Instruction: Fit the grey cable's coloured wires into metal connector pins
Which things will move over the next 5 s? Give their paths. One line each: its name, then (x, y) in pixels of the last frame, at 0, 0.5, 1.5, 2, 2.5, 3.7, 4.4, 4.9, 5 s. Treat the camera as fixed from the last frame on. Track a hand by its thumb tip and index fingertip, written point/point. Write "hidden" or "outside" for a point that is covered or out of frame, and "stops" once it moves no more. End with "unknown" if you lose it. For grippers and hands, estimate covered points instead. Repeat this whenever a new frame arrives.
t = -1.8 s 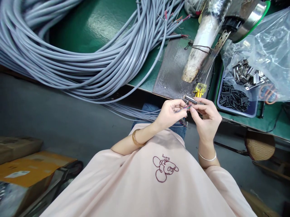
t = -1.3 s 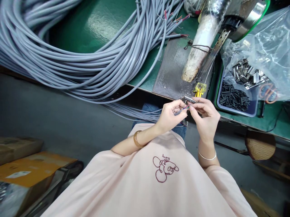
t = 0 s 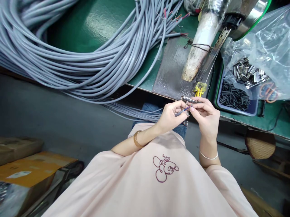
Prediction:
metal multi-pin connector: (188, 100) (189, 100) (199, 104) (197, 97) (191, 94) (198, 98) (190, 117) (203, 109) (213, 103)
grey cable with coloured wires: (180, 113) (180, 112) (179, 103) (180, 102) (178, 97) (182, 100) (183, 113) (183, 104) (181, 100)
left hand: (188, 115)/(188, 112) (189, 115)/(189, 112) (188, 104)/(181, 105) (191, 103)/(183, 105) (190, 95)/(182, 99) (192, 101)/(186, 103) (192, 118)/(189, 118) (191, 108)/(187, 108) (190, 103)/(184, 104)
right hand: (190, 109)/(190, 108) (191, 108)/(191, 109) (202, 108)/(204, 110) (200, 104)/(200, 103) (193, 102)/(195, 105) (203, 101)/(207, 105) (202, 113)/(205, 113) (205, 109)/(211, 113) (211, 105)/(217, 110)

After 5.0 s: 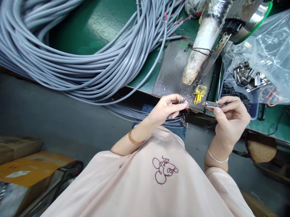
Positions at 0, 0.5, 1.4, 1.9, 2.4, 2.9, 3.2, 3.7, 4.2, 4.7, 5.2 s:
metal multi-pin connector: (213, 106) (192, 98) (193, 96) (195, 97) (193, 98) (193, 96) (193, 96) (194, 96) (192, 101) (192, 104) (193, 107)
grey cable with coloured wires: (180, 103) (180, 101) (180, 99) (180, 100) (180, 100) (179, 99) (179, 99) (180, 99) (180, 105) (182, 108) (181, 110)
left hand: (189, 106)/(184, 107) (192, 101)/(182, 102) (187, 99)/(181, 100) (188, 99)/(182, 100) (191, 100)/(184, 102) (187, 98)/(181, 101) (188, 98)/(181, 100) (188, 98)/(182, 100) (188, 107)/(186, 101) (190, 113)/(190, 108) (189, 112)/(189, 107)
right hand: (211, 108)/(217, 114) (196, 107)/(197, 108) (194, 102)/(196, 103) (195, 104)/(197, 105) (196, 104)/(199, 108) (193, 102)/(197, 107) (193, 102)/(196, 106) (193, 102)/(196, 106) (198, 104)/(202, 106) (195, 110)/(194, 101) (193, 110)/(194, 110)

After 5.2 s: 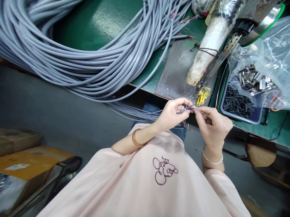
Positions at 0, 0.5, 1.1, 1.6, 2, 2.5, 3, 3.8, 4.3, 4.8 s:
metal multi-pin connector: (196, 108) (194, 103) (195, 100) (196, 96) (195, 98) (195, 96) (195, 97) (196, 98) (195, 100) (195, 107)
grey cable with coloured wires: (183, 111) (185, 106) (184, 103) (183, 100) (183, 101) (182, 102) (182, 101) (181, 103) (184, 104) (184, 108)
left hand: (192, 113)/(192, 109) (193, 106)/(185, 106) (192, 101)/(185, 103) (193, 98)/(186, 100) (192, 99)/(185, 100) (191, 99)/(188, 102) (191, 99)/(187, 102) (191, 100)/(187, 104) (192, 104)/(188, 103) (186, 109)/(185, 107)
right hand: (195, 112)/(197, 111) (215, 113)/(222, 111) (197, 107)/(199, 109) (197, 104)/(199, 105) (196, 106)/(198, 110) (197, 104)/(198, 108) (196, 105)/(198, 109) (196, 105)/(198, 109) (198, 107)/(200, 110) (218, 125)/(224, 117)

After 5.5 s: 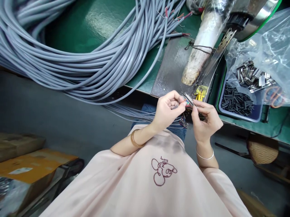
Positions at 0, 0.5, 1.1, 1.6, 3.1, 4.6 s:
metal multi-pin connector: (188, 99) (193, 100) (191, 97) (193, 94) (192, 93) (190, 103)
left hand: (189, 104)/(181, 104) (191, 104)/(184, 106) (187, 100)/(183, 103) (187, 97)/(184, 100) (188, 97)/(184, 100) (188, 109)/(180, 108)
right hand: (192, 108)/(194, 110) (199, 108)/(201, 111) (193, 107)/(195, 110) (194, 102)/(195, 104) (194, 102)/(194, 104) (223, 118)/(240, 115)

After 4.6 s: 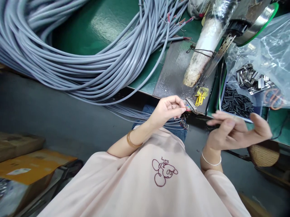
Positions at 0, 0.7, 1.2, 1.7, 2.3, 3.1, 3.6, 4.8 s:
metal multi-pin connector: (191, 104) (191, 102) (192, 94) (192, 95) (191, 97) (190, 97) (191, 94) (191, 103)
grey cable with coloured wires: (181, 108) (183, 106) (178, 102) (178, 102) (179, 106) (180, 104) (178, 103) (177, 111)
left hand: (189, 110)/(182, 109) (191, 108)/(185, 108) (188, 100)/(187, 102) (189, 100)/(187, 103) (186, 103)/(189, 107) (189, 104)/(186, 104) (186, 101)/(186, 103) (184, 111)/(186, 112)
right hand: (224, 119)/(240, 116) (196, 110)/(198, 111) (194, 103)/(196, 106) (193, 103)/(195, 106) (195, 105)/(196, 108) (195, 104)/(197, 107) (193, 103)/(195, 105) (192, 114)/(190, 112)

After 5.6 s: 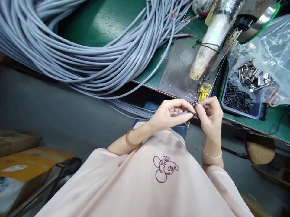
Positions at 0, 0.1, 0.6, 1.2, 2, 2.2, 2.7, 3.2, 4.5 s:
metal multi-pin connector: (196, 107) (197, 111) (198, 109) (193, 95) (196, 89) (196, 88) (195, 90) (197, 88) (199, 86)
grey cable with coloured wires: (181, 114) (181, 117) (183, 110) (184, 99) (184, 95) stops
left hand: (193, 116)/(192, 112) (193, 120)/(196, 117) (192, 112)/(189, 112) (193, 99)/(185, 99) (193, 93)/(188, 95) (193, 93)/(188, 95) (192, 95)/(189, 96) (194, 93)/(190, 96) (193, 94)/(191, 95)
right hand: (197, 107)/(200, 109) (197, 106)/(200, 109) (202, 103)/(203, 105) (197, 104)/(199, 105) (199, 98)/(200, 98) (198, 99)/(200, 100) (198, 99)/(200, 101) (198, 97)/(200, 98) (200, 96)/(200, 97)

